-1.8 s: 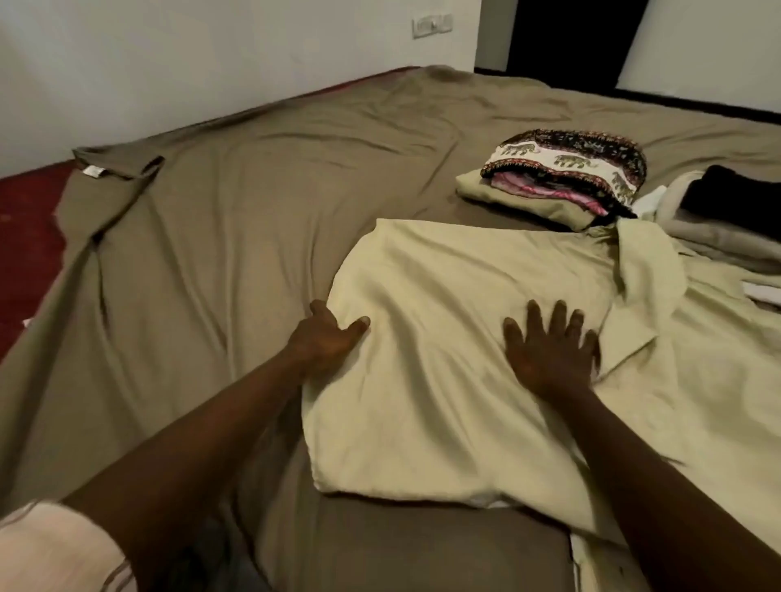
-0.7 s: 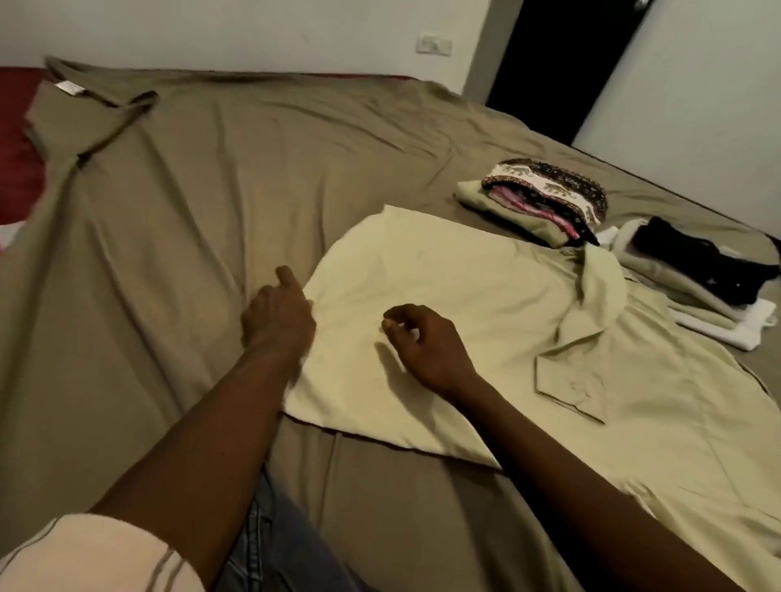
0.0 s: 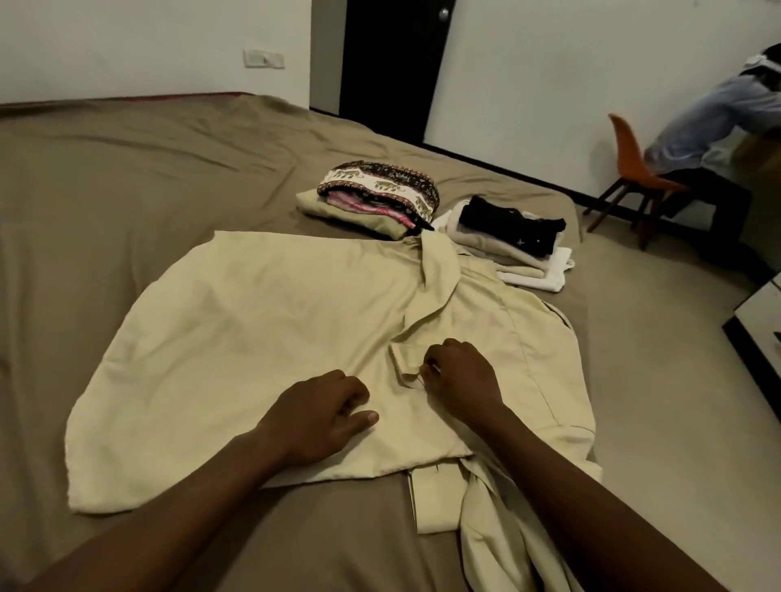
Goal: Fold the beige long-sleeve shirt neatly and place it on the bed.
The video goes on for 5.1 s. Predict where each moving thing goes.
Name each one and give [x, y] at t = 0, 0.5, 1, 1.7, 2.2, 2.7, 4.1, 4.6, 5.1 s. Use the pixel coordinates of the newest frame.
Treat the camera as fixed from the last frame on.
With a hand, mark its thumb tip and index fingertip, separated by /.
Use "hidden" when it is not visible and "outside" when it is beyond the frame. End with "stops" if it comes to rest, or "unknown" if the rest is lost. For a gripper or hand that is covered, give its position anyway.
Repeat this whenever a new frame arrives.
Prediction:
beige long-sleeve shirt: [354, 360] [359, 357] [365, 365] [393, 361] [368, 376] [372, 387] [372, 383] [379, 379] [388, 372]
left hand: [378, 415]/[361, 405] [359, 347]/[361, 350] [356, 289]/[356, 263] [351, 287]/[363, 283] [253, 302]/[256, 292] [224, 295]/[225, 290] [410, 270]/[404, 272] [410, 282]/[405, 286] [420, 274]/[411, 274]
right hand: [423, 364]/[426, 362] [386, 387]/[399, 407] [462, 284]/[483, 299] [513, 301]/[517, 278] [396, 340]/[381, 303] [361, 321]/[362, 308] [497, 283]/[510, 288] [507, 284]/[516, 287] [497, 311]/[511, 294]

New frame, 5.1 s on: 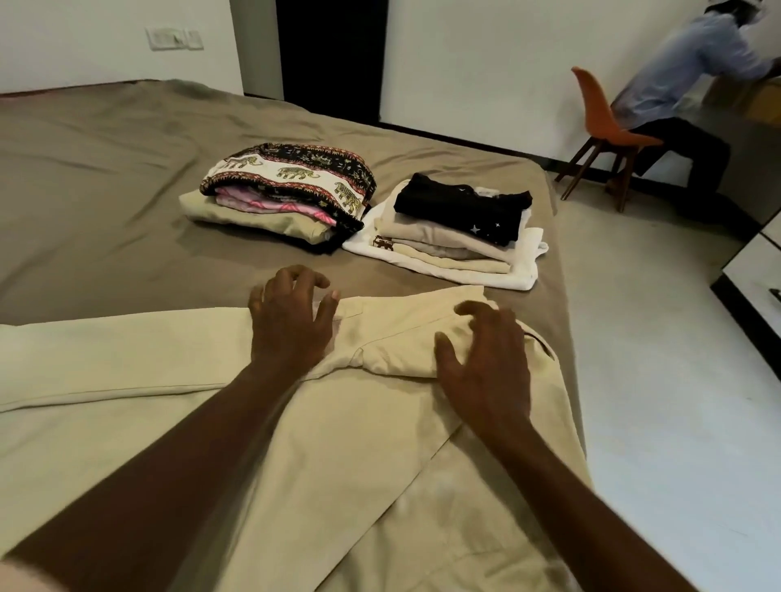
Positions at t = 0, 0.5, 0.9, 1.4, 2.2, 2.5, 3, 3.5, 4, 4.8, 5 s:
beige long-sleeve shirt: [287, 452] [230, 517] [235, 516] [236, 518] [251, 476] [255, 473] [253, 476] [271, 478] [256, 474] [252, 469] [265, 453]
left hand: [332, 292]/[324, 293] [369, 489]/[349, 490] [431, 463]/[414, 489] [424, 529]/[438, 464] [291, 344]/[280, 360] [293, 340]/[293, 348] [271, 348]/[230, 343] [117, 391]/[186, 343] [326, 428]/[314, 400] [403, 322]/[413, 311] [457, 288]/[436, 280]
right hand: [441, 338]/[459, 310] [473, 379]/[501, 352] [504, 358]/[498, 370] [511, 393]/[508, 341] [451, 329]/[462, 320] [471, 337]/[473, 337] [402, 339]/[417, 309] [400, 350]/[418, 319] [460, 309]/[487, 300] [497, 341]/[528, 314] [521, 351]/[563, 332]

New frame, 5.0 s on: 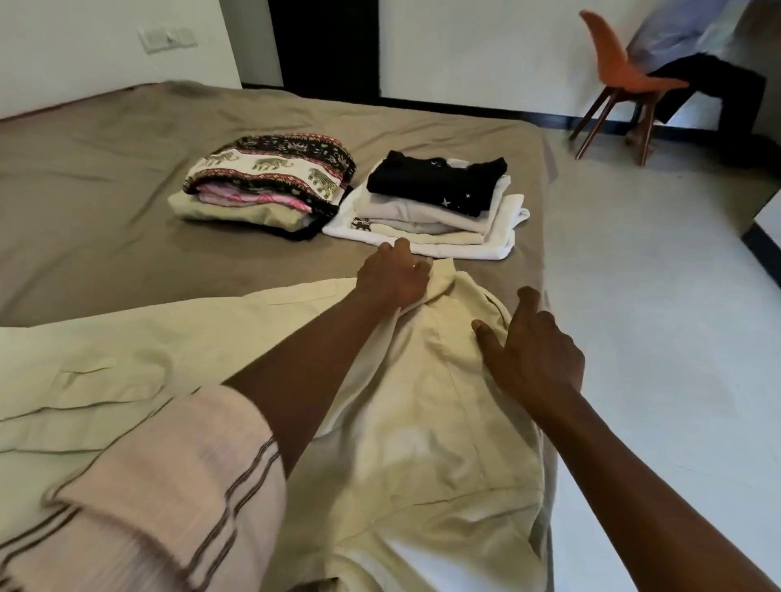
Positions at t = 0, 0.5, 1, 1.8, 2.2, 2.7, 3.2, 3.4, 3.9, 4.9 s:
beige long-sleeve shirt: [244, 427] [246, 427] [160, 482] [124, 457] [156, 447] [147, 439] [169, 418] [163, 410] [161, 417] [148, 424]
left hand: [425, 263]/[407, 257] [428, 274]/[413, 266] [353, 590]/[365, 512] [211, 274]/[212, 279] outside/[170, 541] [21, 563]/outside [90, 479]/[122, 458] [90, 424]/[98, 417] [84, 428]/[27, 358] outside
right hand: [480, 320]/[524, 299] [510, 341]/[552, 339] [509, 483]/[531, 493] [442, 301]/[447, 283] [343, 461]/[313, 440] [368, 397]/[369, 385] [302, 320]/[299, 325] [286, 287]/[306, 266] [254, 435]/[304, 432] [346, 349]/[362, 363]

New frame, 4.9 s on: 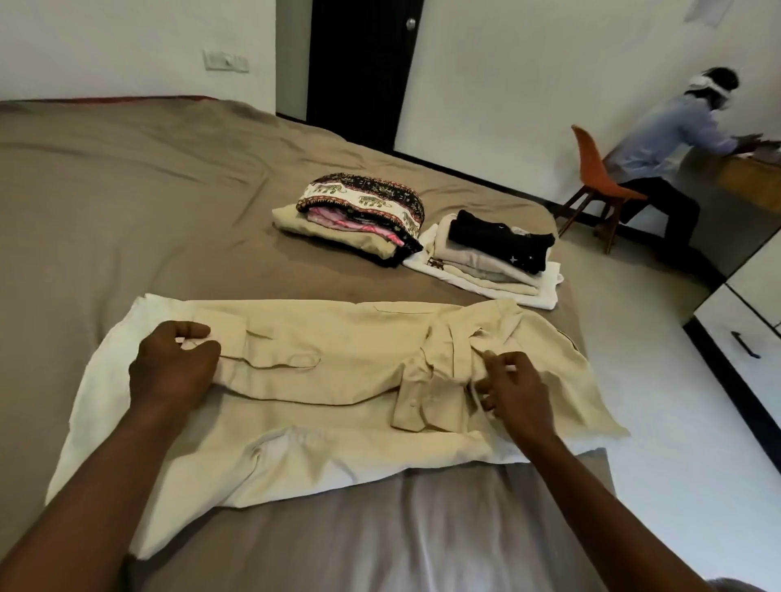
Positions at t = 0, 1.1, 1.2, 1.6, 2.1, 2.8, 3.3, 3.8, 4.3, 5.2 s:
beige long-sleeve shirt: [336, 391] [362, 393] [368, 392] [382, 387] [374, 365] [341, 372] [354, 367] [379, 368] [390, 367] [391, 368]
left hand: [216, 346]/[214, 332] [289, 473]/[278, 432] [243, 468]/[250, 437] [188, 446]/[205, 404] [142, 327]/[102, 332] [85, 437]/[68, 445] [360, 387]/[361, 363] [448, 358]/[428, 348] [455, 305]/[434, 303] [463, 353]/[429, 371]
right hand: [483, 355]/[488, 368] [362, 433]/[358, 410] [360, 441]/[363, 439] [378, 409]/[390, 419] [347, 324]/[352, 322] [192, 324]/[197, 334] [457, 345]/[451, 336] [526, 370]/[522, 375] [523, 323]/[531, 339] [573, 321]/[590, 342]

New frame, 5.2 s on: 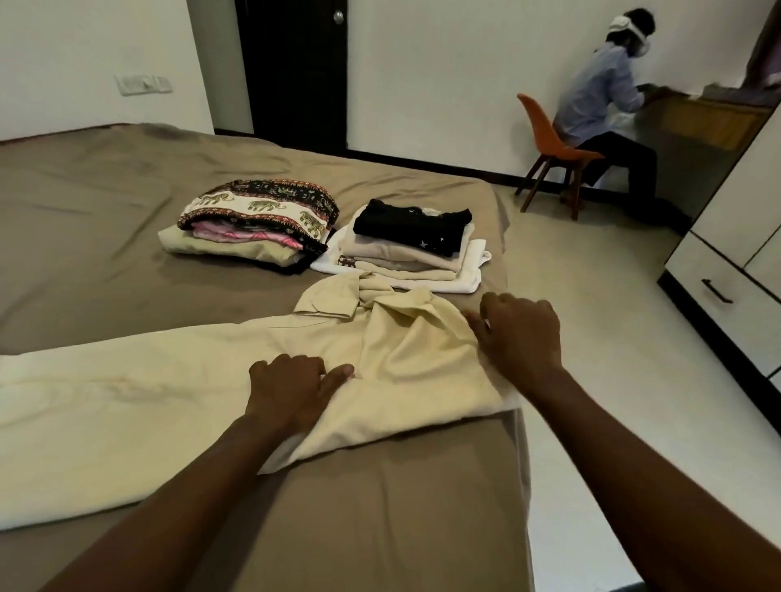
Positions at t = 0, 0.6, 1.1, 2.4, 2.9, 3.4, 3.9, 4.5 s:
beige long-sleeve shirt: [250, 397] [278, 388] [310, 392] [273, 390] [284, 388] [285, 389] [285, 389] [281, 395]
left hand: [348, 363]/[315, 388] [392, 320]/[369, 331] [381, 306]/[407, 277] [367, 340]/[329, 337] [365, 316]/[345, 343] [359, 332]/[343, 345] [357, 311]/[329, 325] [187, 329]/[149, 337]
right hand: [464, 306]/[493, 327] [470, 318]/[478, 335] [387, 382]/[398, 337] [432, 331]/[432, 326] [434, 346]/[444, 334] [446, 334]/[454, 334] [435, 335]/[460, 306] [354, 385]/[362, 347]

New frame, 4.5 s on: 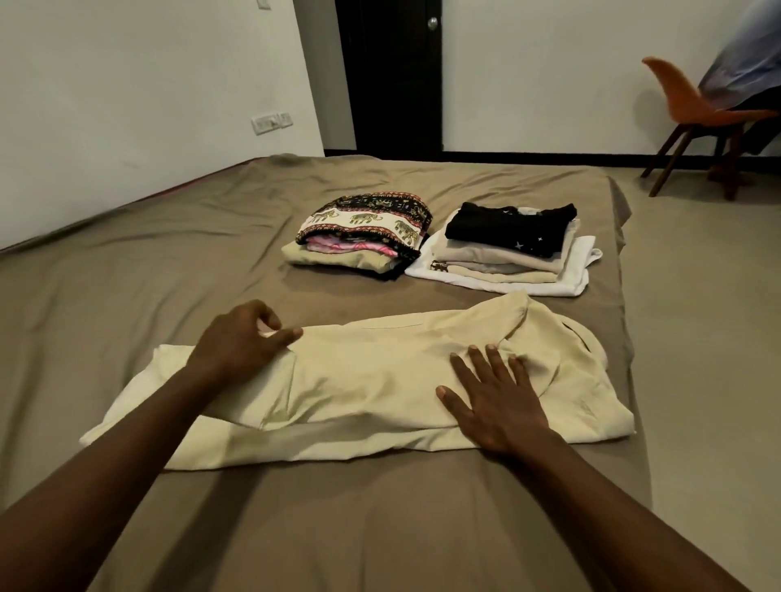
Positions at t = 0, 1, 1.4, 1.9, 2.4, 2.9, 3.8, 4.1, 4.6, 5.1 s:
beige long-sleeve shirt: [378, 391] [372, 386] [375, 387] [353, 386] [345, 388] [347, 392] [349, 389] [385, 382] [397, 380] [398, 380]
left hand: [303, 329]/[277, 335] [272, 357]/[273, 356] [232, 397]/[245, 361] [233, 386]/[228, 377] [214, 378]/[212, 365] [173, 381]/[117, 385] [159, 382]/[157, 379] [236, 351]/[231, 325] [212, 348]/[221, 340] [250, 362]/[239, 358]
right hand: [445, 387]/[454, 350] [418, 375]/[450, 339] [435, 347]/[444, 330] [454, 319]/[455, 304] [428, 373]/[442, 337] [332, 397]/[352, 355] [236, 439]/[257, 395] [289, 357]/[286, 367] [290, 375]/[295, 370] [216, 307]/[268, 298]

